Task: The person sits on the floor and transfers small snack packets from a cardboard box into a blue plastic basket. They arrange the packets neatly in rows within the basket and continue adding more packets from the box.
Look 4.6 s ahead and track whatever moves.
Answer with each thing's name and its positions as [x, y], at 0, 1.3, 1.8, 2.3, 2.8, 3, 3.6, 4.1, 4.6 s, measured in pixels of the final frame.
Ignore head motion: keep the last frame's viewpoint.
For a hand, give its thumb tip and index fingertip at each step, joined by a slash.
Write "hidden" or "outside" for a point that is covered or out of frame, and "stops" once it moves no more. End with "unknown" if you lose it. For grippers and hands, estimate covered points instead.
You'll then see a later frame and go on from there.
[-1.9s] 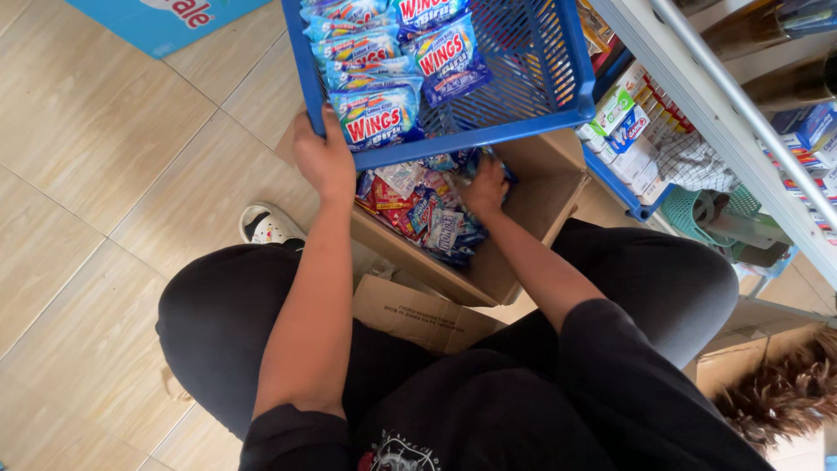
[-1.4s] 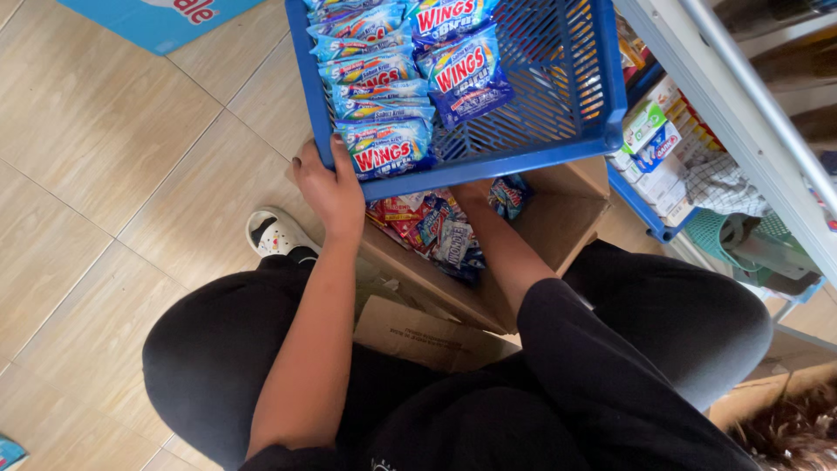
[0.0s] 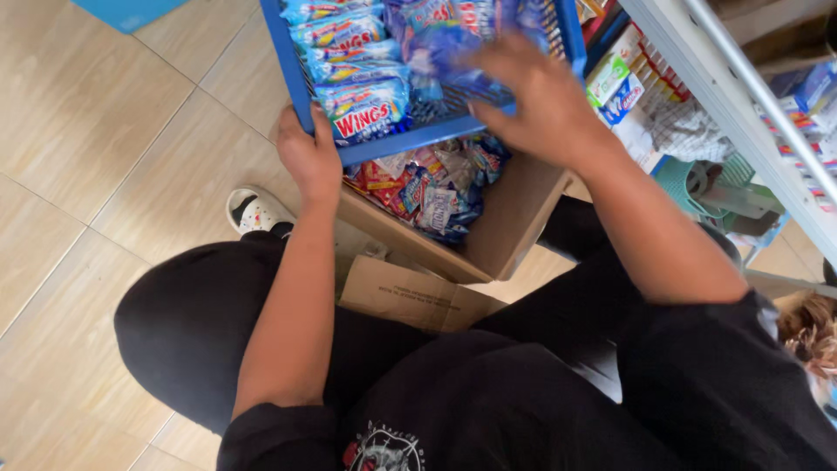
blue plastic basket: [421, 46] [398, 22] [402, 19] [412, 24] [405, 29] [400, 26] [398, 28] [419, 25] [415, 32]
bunch of dark blue Wings packets: [471, 39] outside outside outside outside outside outside outside hidden
dark blue Wings packets: hidden hidden hidden [495, 121] [503, 29] stops
dark blue Wings packet: hidden hidden hidden hidden hidden hidden hidden [544, 78] [460, 62]
left hand: [313, 107]/[309, 109] [298, 115]/[289, 113] [303, 109]/[296, 110] [312, 101]/[307, 106] [307, 104]/[298, 107] [302, 111]/[293, 108] [301, 106]/[291, 104] [313, 100]/[305, 105] [305, 103]/[295, 107]
right hand: [477, 109]/[459, 68] [449, 141]/[450, 132] [449, 141]/[446, 131] [528, 165]/[499, 129] [491, 184]/[488, 176] [467, 161]/[468, 146] [460, 153]/[457, 136] [530, 95]/[513, 51] [478, 170]/[476, 158]

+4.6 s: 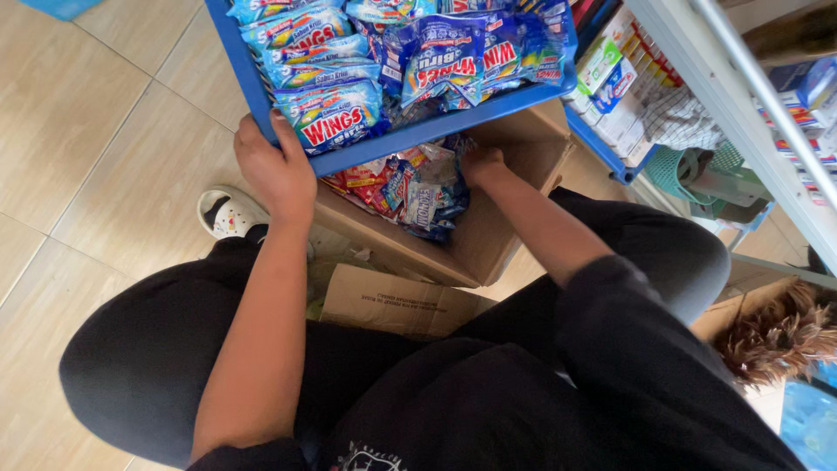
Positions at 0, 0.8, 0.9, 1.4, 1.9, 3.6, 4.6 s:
blue plastic basket: [392, 33] [392, 33] [389, 33] [398, 37] [391, 75] [401, 31] [406, 42]
dark blue Wings packet: hidden hidden hidden [464, 171] hidden outside outside
dark blue Wings packet: hidden hidden hidden hidden hidden [522, 26] [485, 29]
pair of blue Wings packets: hidden hidden hidden hidden hidden [443, 199] [423, 212]
left hand: [277, 112]/[268, 115] [259, 120]/[251, 120] [258, 119]/[251, 118] [272, 102]/[263, 104] [271, 100]/[264, 105] [280, 106]/[272, 109] [272, 119]/[265, 117]
right hand: [467, 169]/[465, 156] [457, 167]/[452, 132] [460, 168]/[453, 133] [478, 175]/[463, 148] unknown

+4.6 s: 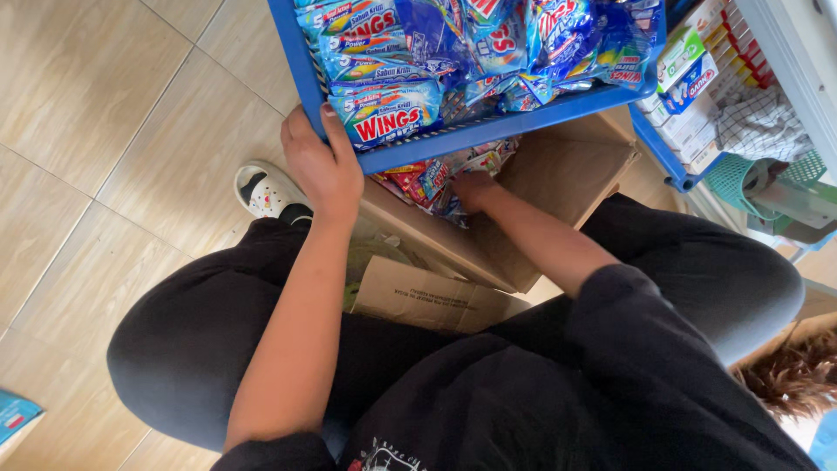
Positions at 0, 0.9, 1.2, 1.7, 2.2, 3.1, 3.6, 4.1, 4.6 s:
blue plastic basket: [473, 37] [460, 17] [463, 0] [457, 10] [455, 13] [458, 9] [462, 17] [395, 70] [319, 129]
pair of blue Wings packets: [458, 207] [474, 221] [634, 136] [363, 184] stops
left hand: [327, 109]/[318, 106] [332, 92]/[325, 98] [336, 85]/[329, 96] [330, 92]/[324, 99] [331, 94]/[320, 93] [333, 89]/[327, 96] [321, 79]/[317, 86] [241, 135]/[254, 159] [111, 164]/[129, 199]
right hand: [463, 201]/[457, 195] [492, 227]/[484, 197] [616, 152]/[640, 93] [425, 208]/[408, 186] [392, 159]/[385, 146] [599, 40]/[626, 9] [596, 59]/[616, 64] [524, 111]/[545, 107] [469, 200]/[481, 181]

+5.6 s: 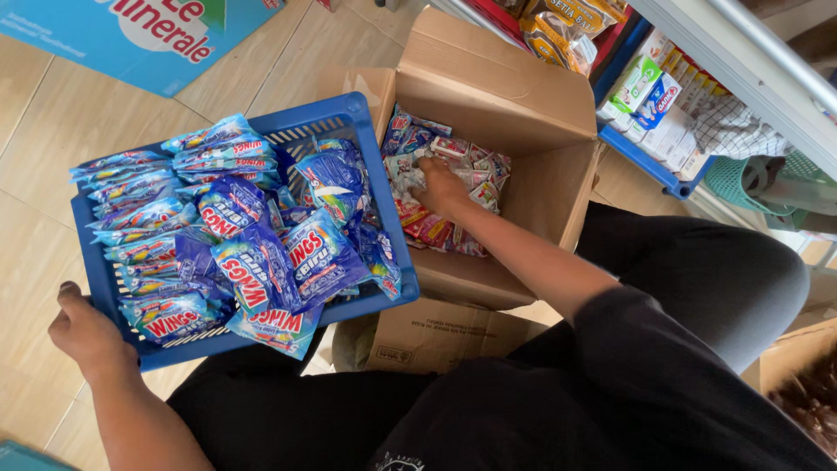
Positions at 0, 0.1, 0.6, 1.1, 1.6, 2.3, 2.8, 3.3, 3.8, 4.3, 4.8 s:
blue plastic basket: [246, 233] [246, 235] [231, 238] [232, 234] [251, 231] [244, 233] [232, 243] [230, 245] [234, 241] [237, 236] [245, 222]
white Ekonomi packet: hidden hidden [425, 143] [320, 212] stops
white printed packet: hidden hidden hidden hidden [415, 175] [240, 244] stops
bunch of blue Wings packets: [408, 135] [408, 135] [408, 135] [408, 135] [408, 135] [408, 135] [408, 135] [408, 135] [404, 132] [408, 132] [466, 97]
left hand: [64, 286]/[95, 313] [60, 285]/[93, 311] [37, 295]/[72, 327] [49, 289]/[80, 323] [68, 279]/[97, 316] [67, 281]/[97, 312] [60, 297]/[88, 327] [54, 296]/[85, 327] [62, 292]/[91, 324] [64, 287]/[91, 316] [78, 270]/[105, 299]
right hand: [413, 192]/[415, 171] [412, 197]/[404, 166] [434, 149]/[433, 140] [398, 133]/[393, 131] [415, 191]/[423, 179] [403, 145]/[399, 130] [409, 145]/[402, 139] [410, 164]/[404, 152] [417, 174]/[406, 151] [424, 153]/[422, 144] [473, 120]/[479, 93]

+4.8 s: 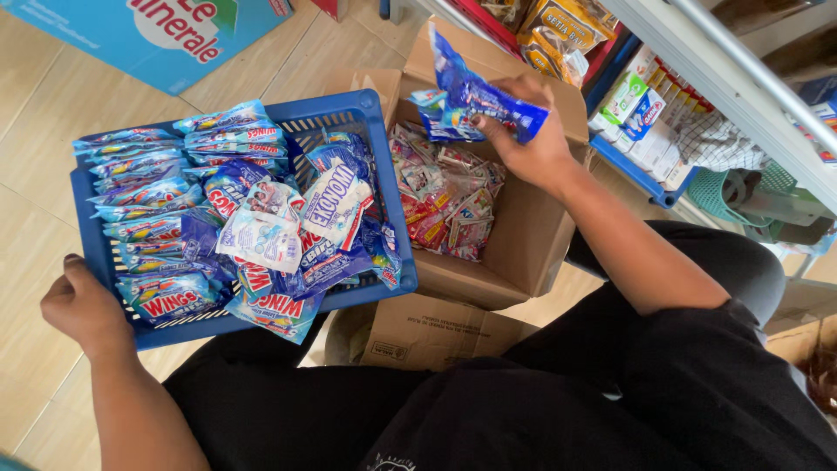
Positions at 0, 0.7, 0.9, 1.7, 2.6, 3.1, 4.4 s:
blue plastic basket: [246, 220] [247, 223] [239, 228] [226, 236] [250, 219] [247, 210] [381, 183]
bunch of blue Wings packets: [473, 99] [295, 248] [295, 248] [295, 248] [295, 248] [295, 248] hidden
blue Wings packet: hidden hidden hidden hidden [303, 141] [270, 192] [270, 192]
white Ekonomi packets: hidden hidden hidden hidden [379, 142] [333, 173] [333, 173]
left hand: [73, 260]/[99, 292] [69, 268]/[96, 299] [61, 275]/[89, 306] [50, 285]/[80, 317] [72, 257]/[100, 285] [76, 247]/[103, 283] [232, 154]/[241, 174]
right hand: [480, 123]/[486, 97] [413, 134]/[408, 128] [423, 182]/[416, 158] [421, 148]/[419, 131] [378, 139]/[372, 132] [374, 164]/[373, 157] [511, 189]/[529, 169]

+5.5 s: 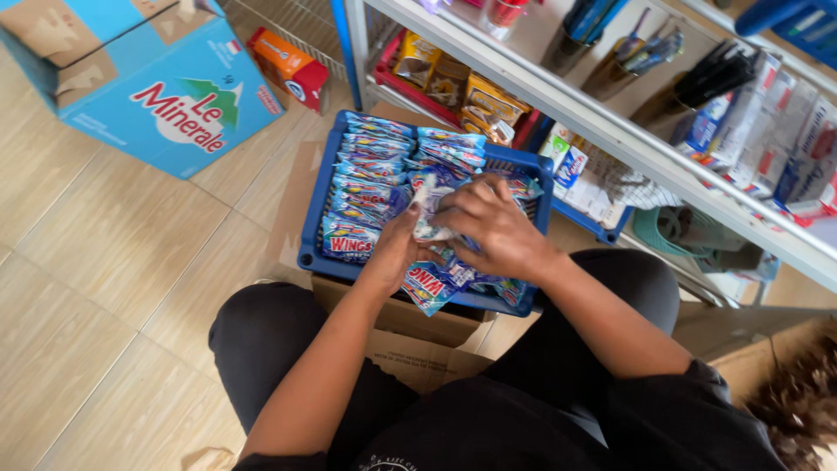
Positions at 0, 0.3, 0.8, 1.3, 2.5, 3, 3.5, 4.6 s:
white Ekonomi packets: [432, 212] [434, 205] [434, 219] [431, 217] [433, 221] [436, 233] [432, 225] [442, 220]
left hand: [417, 210]/[436, 210] [428, 216]/[434, 202] [432, 222]/[433, 215] [424, 218]/[425, 206] [425, 219]/[431, 221] [432, 225]/[433, 227] [432, 224]/[431, 225] [446, 232]/[438, 208]
right hand: [460, 245]/[444, 218] [453, 223]/[464, 188] [444, 225]/[444, 200] [458, 210]/[469, 197] [446, 229]/[450, 198] [445, 223]/[459, 210] [448, 221]/[457, 208] [453, 224]/[449, 194]

